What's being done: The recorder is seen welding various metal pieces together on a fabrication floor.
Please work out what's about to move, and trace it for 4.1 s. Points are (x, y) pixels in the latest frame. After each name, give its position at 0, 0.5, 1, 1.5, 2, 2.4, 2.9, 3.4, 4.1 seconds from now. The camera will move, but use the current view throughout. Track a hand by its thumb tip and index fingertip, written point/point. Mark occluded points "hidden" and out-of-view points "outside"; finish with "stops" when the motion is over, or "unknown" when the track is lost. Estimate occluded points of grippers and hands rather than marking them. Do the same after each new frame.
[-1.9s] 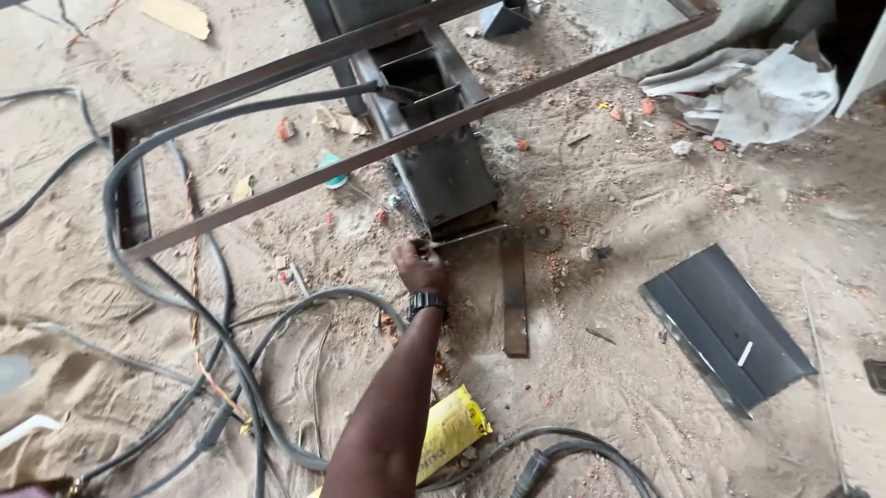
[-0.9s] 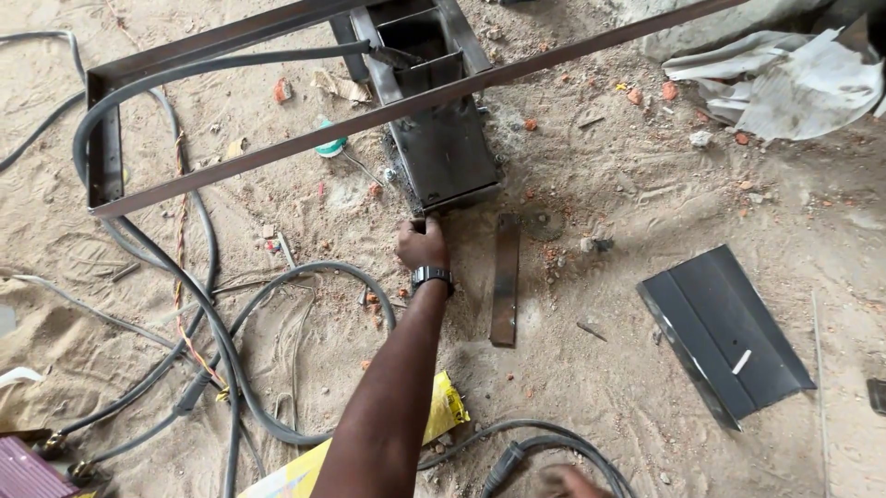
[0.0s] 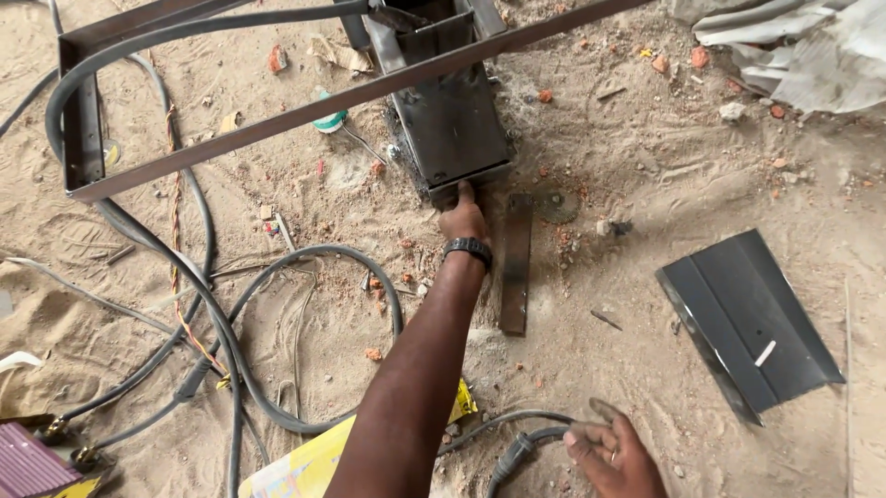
small rectangular steel plate: (471, 177) (468, 181) (462, 181) (474, 186) (471, 185) (483, 194) (498, 225) (519, 227) (565, 284)
left hand: (462, 179)/(462, 192) (460, 182)/(453, 210) (451, 181)/(455, 218) (467, 182)/(473, 197) (463, 177)/(468, 183) (471, 195)/(469, 195) (487, 228)/(497, 206) (530, 259)/(517, 245) (535, 286)/(573, 268)
right hand: (572, 434)/(595, 407) (570, 449)/(598, 424) (577, 442)/(602, 423) (575, 442)/(599, 420) (570, 444)/(593, 423) (568, 440)/(591, 419) (566, 438)/(591, 415) (569, 435)/(594, 411) (591, 328)/(612, 316)

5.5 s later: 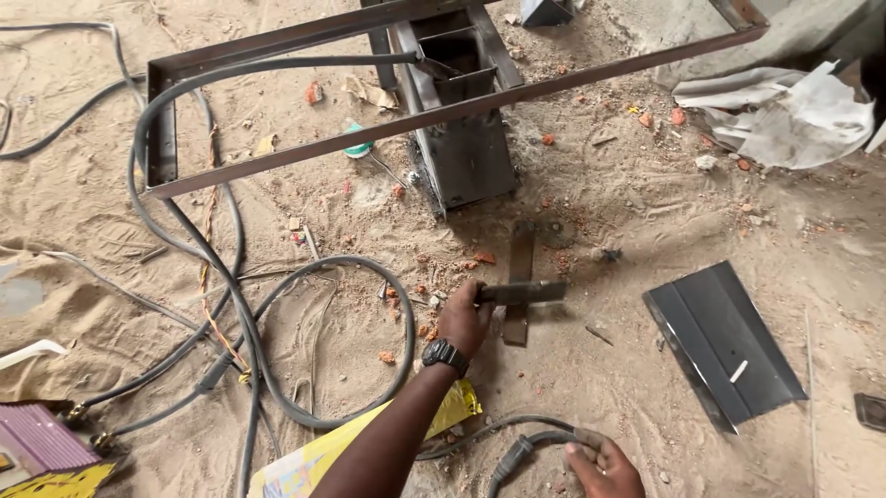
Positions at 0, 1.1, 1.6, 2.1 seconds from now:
small rectangular steel plate: (523, 292) (474, 211) stops
left hand: (488, 298)/(484, 292) (442, 227)/(442, 221) (429, 227)/(432, 227) (439, 231)/(441, 224)
right hand: (575, 445)/(578, 436) (554, 470)/(562, 462) unknown

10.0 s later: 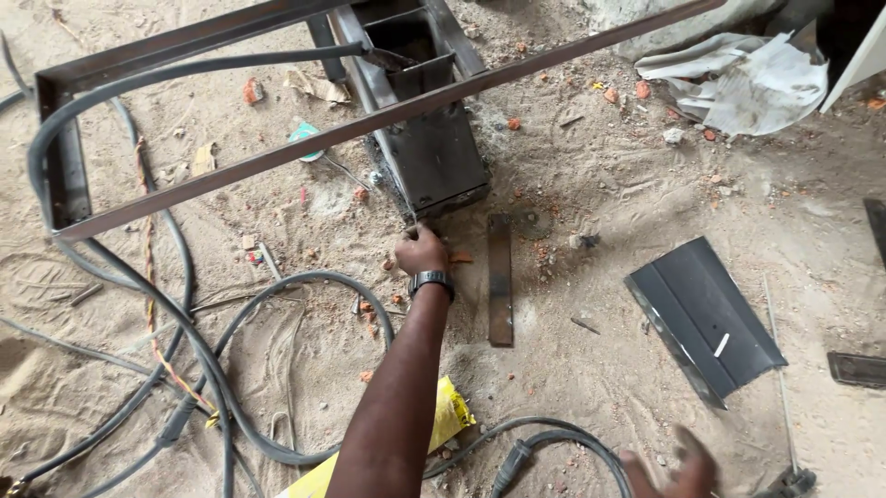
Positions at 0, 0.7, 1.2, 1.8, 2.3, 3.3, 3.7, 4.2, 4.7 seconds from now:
rusty flat steel bar: (500, 279) (507, 277) (522, 277) hidden hidden (556, 293) stops
right hand: (625, 454)/(683, 430) (496, 334)/(527, 307) (519, 330)/(552, 301) (490, 212)/(507, 195) (487, 211)/(488, 191) (486, 212)/(494, 191) stops

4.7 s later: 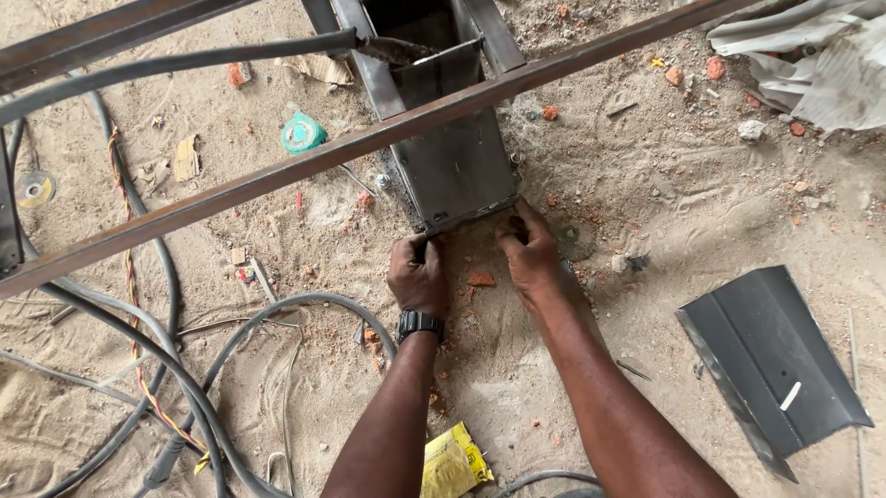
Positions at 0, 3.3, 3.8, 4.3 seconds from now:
welding electrode holder with rod: (860, 457) hidden hidden (563, 402)
left hand: (423, 240)/(425, 240) (440, 232)/(424, 236) stops

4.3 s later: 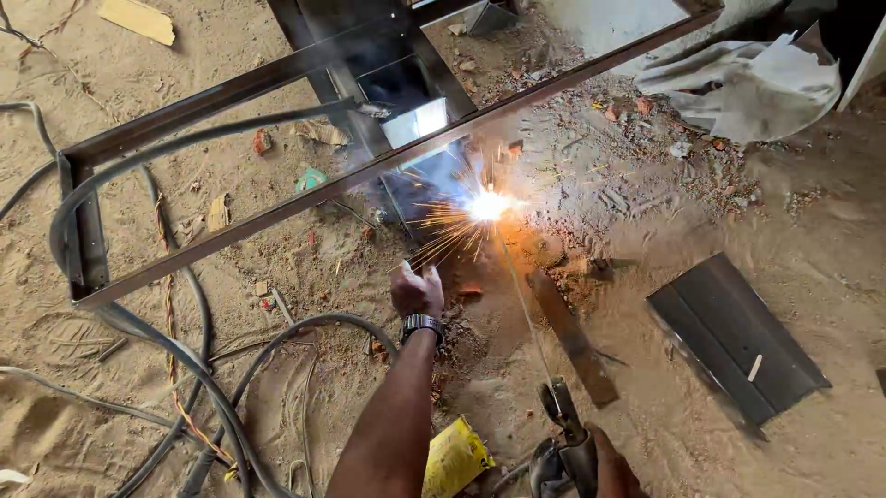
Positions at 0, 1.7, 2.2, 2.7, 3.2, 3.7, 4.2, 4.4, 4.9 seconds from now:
small rectangular steel plate: (454, 238) (463, 244) (464, 242) (470, 237) (470, 233) stops
welding electrode holder with rod: (562, 411) hidden (586, 429) (583, 430) (575, 426) stops
left hand: (430, 252)/(413, 264) (430, 262)/(426, 266) (434, 261)/(429, 267) (433, 262)/(430, 261) (435, 259)/(430, 259) (430, 257)/(428, 254) stops

